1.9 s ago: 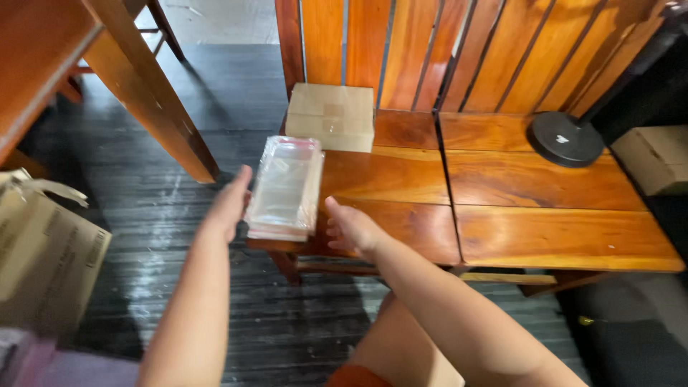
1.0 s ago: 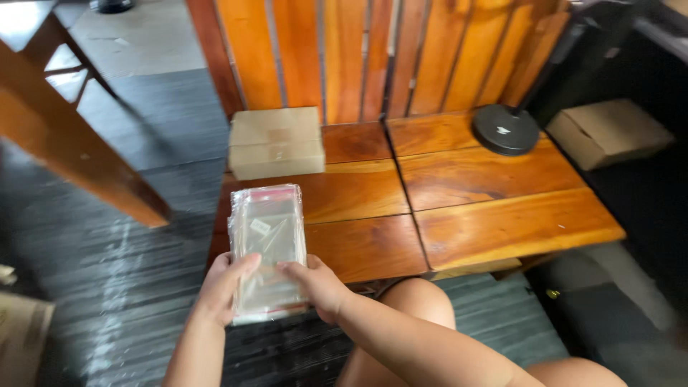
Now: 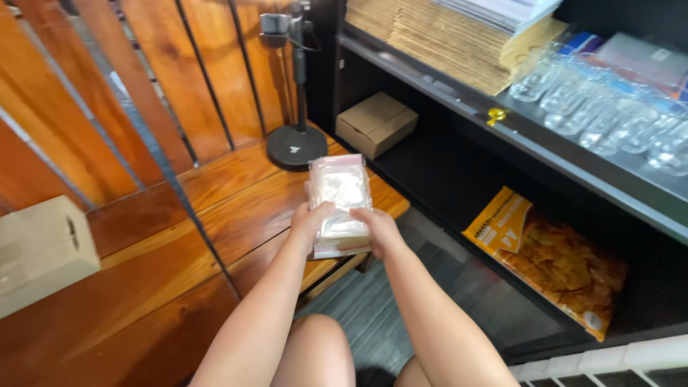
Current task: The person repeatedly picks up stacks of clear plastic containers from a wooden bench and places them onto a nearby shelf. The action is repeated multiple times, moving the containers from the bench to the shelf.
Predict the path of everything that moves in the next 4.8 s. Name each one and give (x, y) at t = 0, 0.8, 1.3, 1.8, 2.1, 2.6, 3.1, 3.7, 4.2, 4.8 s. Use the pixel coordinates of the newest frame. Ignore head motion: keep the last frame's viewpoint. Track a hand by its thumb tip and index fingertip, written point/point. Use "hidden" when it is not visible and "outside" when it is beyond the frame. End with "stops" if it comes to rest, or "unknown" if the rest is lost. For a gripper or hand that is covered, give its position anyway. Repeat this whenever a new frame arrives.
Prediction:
pack of clear plastic bags: hidden hidden hidden hidden hidden hidden (349, 199) (356, 209) (364, 214) (503, 185)
left hand: (343, 204)/(330, 205) (312, 257)/(306, 240) (315, 254)/(305, 238) (315, 255)/(307, 239) (314, 254)/(307, 239) (311, 254)/(306, 241) (309, 240)/(308, 236) (349, 239)/(327, 225) (356, 245)/(344, 230) (484, 257)/(475, 222)
right hand: (343, 210)/(354, 210) (344, 240)/(341, 221) (346, 243)/(343, 223) (348, 242)/(344, 223) (348, 240)/(344, 223) (363, 247)/(344, 223) (372, 234)/(371, 224) (378, 240)/(382, 236) (387, 247)/(389, 238) (533, 261)/(546, 247)

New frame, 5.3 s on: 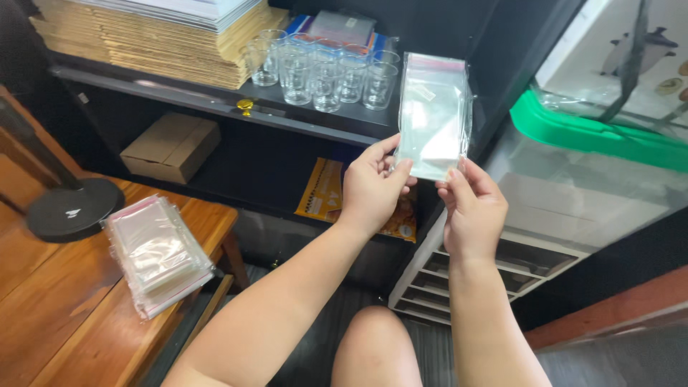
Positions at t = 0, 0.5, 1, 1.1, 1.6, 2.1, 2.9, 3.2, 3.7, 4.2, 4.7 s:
left hand: (409, 160)/(399, 135) (422, 142)/(407, 129) (420, 139)/(421, 130) (420, 135)/(422, 126) (421, 130)/(423, 125) (420, 132)/(418, 115) (204, 250)/(191, 239) (131, 298)/(119, 291) (130, 291)/(127, 285) (143, 286)/(137, 284) (139, 288)/(133, 286)
right hand: (453, 170)/(462, 158) (464, 162)/(486, 149) (467, 151)/(466, 142) (465, 149)/(466, 139) (471, 147)/(469, 141) (462, 151)/(473, 133) (265, 250)/(264, 242) (229, 263)/(227, 256) (201, 252)/(194, 252) (181, 263)/(189, 261) (183, 265)/(192, 264)

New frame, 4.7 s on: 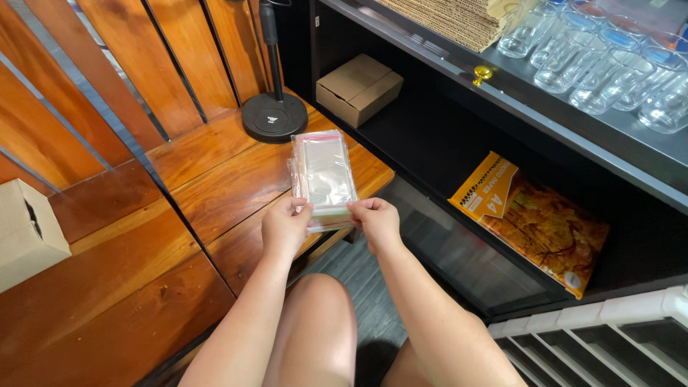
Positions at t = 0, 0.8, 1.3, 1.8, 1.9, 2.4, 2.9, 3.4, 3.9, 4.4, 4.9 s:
pack of clear plastic bags: (325, 174) (324, 176) (328, 179) (355, 164) (376, 158) (601, 116) outside outside outside outside outside
left hand: (313, 207)/(307, 203) (312, 206)/(300, 197) (316, 210)/(304, 197) (339, 205)/(326, 185) (358, 203)/(347, 182) (541, 189)/(540, 154) outside outside outside outside outside
right hand: (348, 204)/(353, 205) (345, 203)/(352, 201) (350, 210)/(355, 202) (382, 202)/(388, 188) (403, 200)/(410, 186) (615, 205)/(637, 185) outside outside outside outside outside

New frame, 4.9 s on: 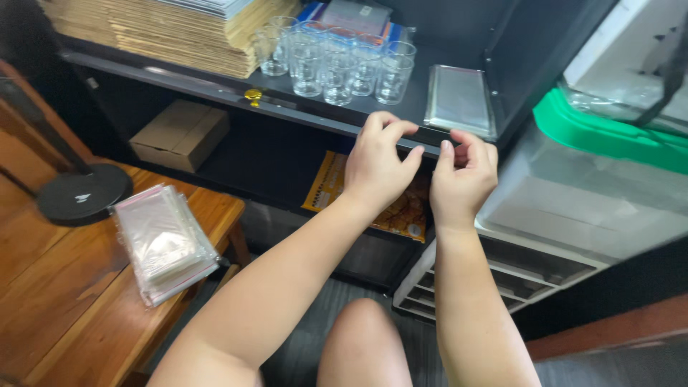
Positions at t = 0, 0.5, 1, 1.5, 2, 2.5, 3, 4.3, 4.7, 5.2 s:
pack of clear plastic bags: hidden hidden (150, 234) (149, 234) (151, 236) (148, 242) (152, 241) (264, 141) (405, 89) (464, 82)
left hand: (418, 150)/(413, 132) (192, 229)/(188, 220) (134, 277)/(130, 271) (145, 278)/(137, 270) (141, 278)/(135, 274) (134, 272)/(123, 268) (141, 277)/(128, 270) (256, 213)/(239, 188) (384, 149)/(371, 121) (439, 120)/(434, 99)
right hand: (449, 143)/(454, 132) (285, 194)/(284, 187) (198, 251)/(198, 242) (189, 259)/(200, 245) (180, 262)/(189, 257) (171, 263)/(188, 252) (183, 262)/(191, 251) (307, 201)/(312, 180) (431, 154)/(443, 135) (482, 124)/(492, 111)

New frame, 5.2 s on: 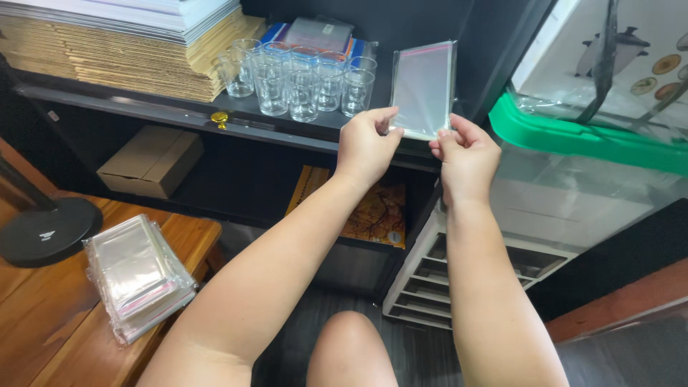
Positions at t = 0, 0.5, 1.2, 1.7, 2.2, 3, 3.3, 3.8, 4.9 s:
pack of clear plastic bags: (423, 91) (422, 105) stops
left hand: (401, 129)/(395, 109) (404, 131)/(403, 120) (404, 131)/(403, 120) (371, 154)/(370, 140) (177, 251)/(175, 245) (116, 320)/(111, 308) (117, 317)/(116, 310) (115, 313)/(93, 306) (121, 315)/(107, 305)
right hand: (443, 131)/(451, 117) (444, 131)/(444, 119) (438, 141)/(441, 130) (390, 150)/(403, 132) (259, 208)/(254, 203) (161, 290)/(166, 275) (160, 287)/(166, 276) (148, 296)/(164, 281) (161, 295)/(168, 277)

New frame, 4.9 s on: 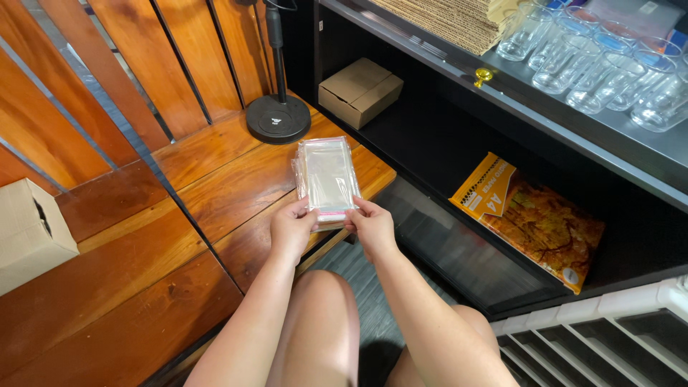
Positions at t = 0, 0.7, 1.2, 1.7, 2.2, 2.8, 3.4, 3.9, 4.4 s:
pack of clear plastic bags: (329, 181) (338, 178) (335, 184) (372, 158) (633, 107) outside outside outside outside
left hand: (316, 211)/(307, 198) (330, 203)/(317, 186) (322, 213)/(310, 201) (356, 196)/(345, 179) (602, 187)/(584, 128) outside outside outside (616, 187)/(624, 165)
right hand: (349, 211)/(355, 198) (360, 207)/(365, 193) (356, 208)/(359, 204) (398, 194)/(402, 184) (655, 171)/(670, 155) outside outside outside (683, 185)/(677, 163)

